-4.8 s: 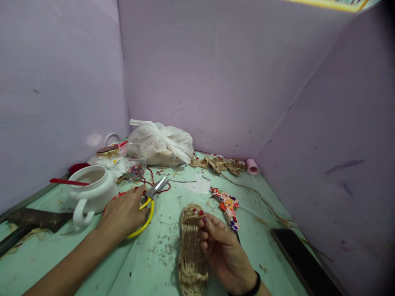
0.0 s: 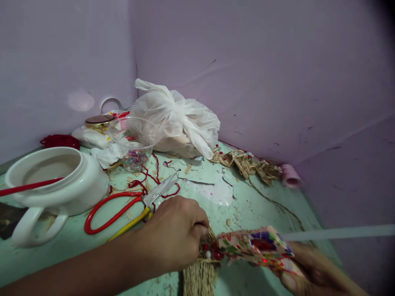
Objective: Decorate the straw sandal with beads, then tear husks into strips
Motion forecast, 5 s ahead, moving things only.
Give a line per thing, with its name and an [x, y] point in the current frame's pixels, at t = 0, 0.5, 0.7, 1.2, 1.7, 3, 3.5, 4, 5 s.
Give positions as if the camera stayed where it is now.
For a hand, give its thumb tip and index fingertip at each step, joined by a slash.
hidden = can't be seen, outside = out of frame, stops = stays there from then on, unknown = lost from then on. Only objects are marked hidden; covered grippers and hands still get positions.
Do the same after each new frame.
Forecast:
woven straw sandal: [200, 273] [200, 273] [200, 273] [200, 273] [200, 273] [200, 273] [200, 273] [200, 273] outside
floral patterned glue gun: hidden hidden hidden [265, 246] [264, 245] [268, 246] [271, 248] [291, 248] [288, 269]
left hand: [201, 230]/[208, 242] [207, 232]/[212, 247] [208, 237]/[218, 251] [215, 238]/[216, 256] [206, 248]/[212, 252] [227, 245]/[217, 242] [230, 236]/[218, 229] [175, 240]/[170, 216] [184, 274]/[182, 277]

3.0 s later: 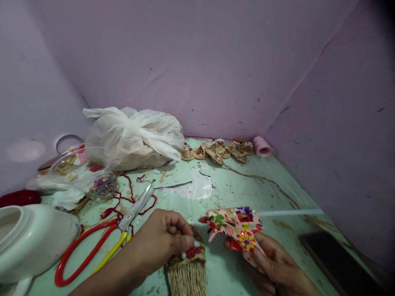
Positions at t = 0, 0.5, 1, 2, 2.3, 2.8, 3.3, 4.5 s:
woven straw sandal: [187, 273] [187, 273] [187, 273] outside outside outside outside [189, 280]
floral patterned glue gun: [237, 226] [237, 228] [250, 222] [245, 237] stops
left hand: [198, 241]/[191, 242] [197, 231]/[192, 228] [141, 259]/[138, 235] [165, 288]/[165, 291] outside outside outside outside
right hand: [249, 248]/[235, 249] [251, 250]/[236, 249] [249, 227]/[246, 234] [200, 278]/[200, 279] outside outside outside unknown

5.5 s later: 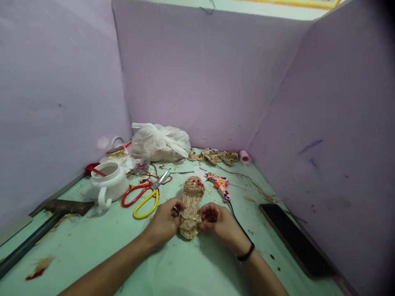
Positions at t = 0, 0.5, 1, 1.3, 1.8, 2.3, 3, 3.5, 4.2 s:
woven straw sandal: [191, 209] [199, 211] [192, 214] [191, 216] [194, 221] [193, 220] [184, 202] [198, 198] [212, 175]
left hand: [181, 219]/[184, 212] [185, 227]/[190, 223] [186, 204]/[188, 208] [186, 207]/[184, 214] [187, 205]/[185, 210] [189, 211]/[187, 217] [178, 198]/[173, 202] [168, 190]/[173, 190] [171, 193]/[172, 193]
right hand: [200, 226]/[201, 215] [208, 201]/[204, 201] [200, 203]/[196, 206] [197, 206]/[196, 214] [196, 208]/[192, 211] [194, 207]/[190, 211] [204, 205]/[198, 199] [209, 209]/[207, 195] [224, 193]/[228, 189]

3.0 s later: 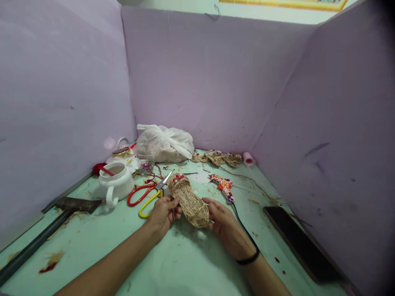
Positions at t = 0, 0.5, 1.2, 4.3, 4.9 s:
woven straw sandal: [189, 202] [203, 198] [216, 177] [242, 164] [242, 164]
left hand: [182, 199]/[178, 201] [173, 190]/[177, 190] [175, 193]/[177, 193] [183, 210]/[171, 220] [184, 218]/[174, 227]
right hand: [209, 205]/[203, 200] [213, 210]/[211, 196] [228, 194]/[232, 191] [242, 200]/[240, 199] [228, 200]/[228, 196]

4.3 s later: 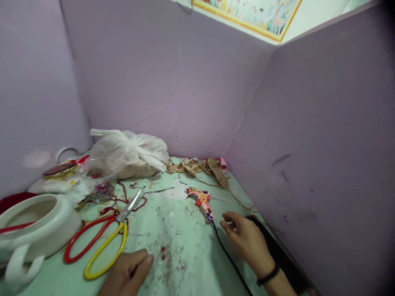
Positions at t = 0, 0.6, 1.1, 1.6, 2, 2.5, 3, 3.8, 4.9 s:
floral patterned glue gun: [202, 200] [203, 200] [204, 200] [212, 199] [208, 203] [210, 197] stops
scissors with red and yellow handles: [118, 220] [118, 220] [118, 220] [119, 220] [119, 221] [115, 223] [110, 225] [110, 235] [61, 256]
braided straw cord: [233, 196] [233, 196] [233, 196] [233, 196] [233, 196] [233, 196] [233, 196] [188, 279] [177, 225]
left hand: [153, 255]/[135, 275] [155, 267]/[140, 289] [114, 230]/[115, 240] [107, 228]/[110, 230] [111, 232]/[111, 229] unknown
right hand: [222, 221]/[220, 218] [207, 221]/[207, 214] [214, 217]/[215, 208] [222, 213]/[221, 204] [214, 222]/[216, 215] [216, 214]/[216, 211] [197, 174]/[199, 175] [178, 239]/[174, 253] [169, 227]/[164, 237]

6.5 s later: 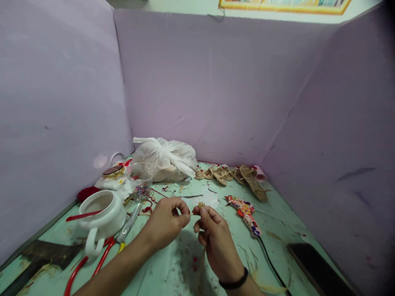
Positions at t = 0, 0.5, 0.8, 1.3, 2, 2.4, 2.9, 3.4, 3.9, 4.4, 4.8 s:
braided straw cord: [202, 267] [202, 253] [204, 257] [210, 267] [204, 258] [200, 253] [195, 270] [192, 277] [190, 285] outside outside
left hand: [189, 214]/[187, 219] [186, 218]/[190, 227] [189, 214]/[192, 214] [180, 218]/[184, 225] [185, 227]/[188, 231] [194, 214]/[191, 221] [186, 208]/[186, 215] [184, 217]/[186, 222] [185, 226]/[179, 224] [179, 233]/[181, 238] [187, 225]/[188, 228]
right hand: [199, 206]/[195, 213] [195, 205]/[190, 213] [193, 206]/[190, 217] [187, 223]/[185, 231] [194, 216]/[192, 224] [195, 210]/[197, 219] [198, 206]/[192, 211] [188, 224]/[185, 220] [186, 226]/[186, 228] [186, 235]/[189, 231] [187, 237]/[185, 241]

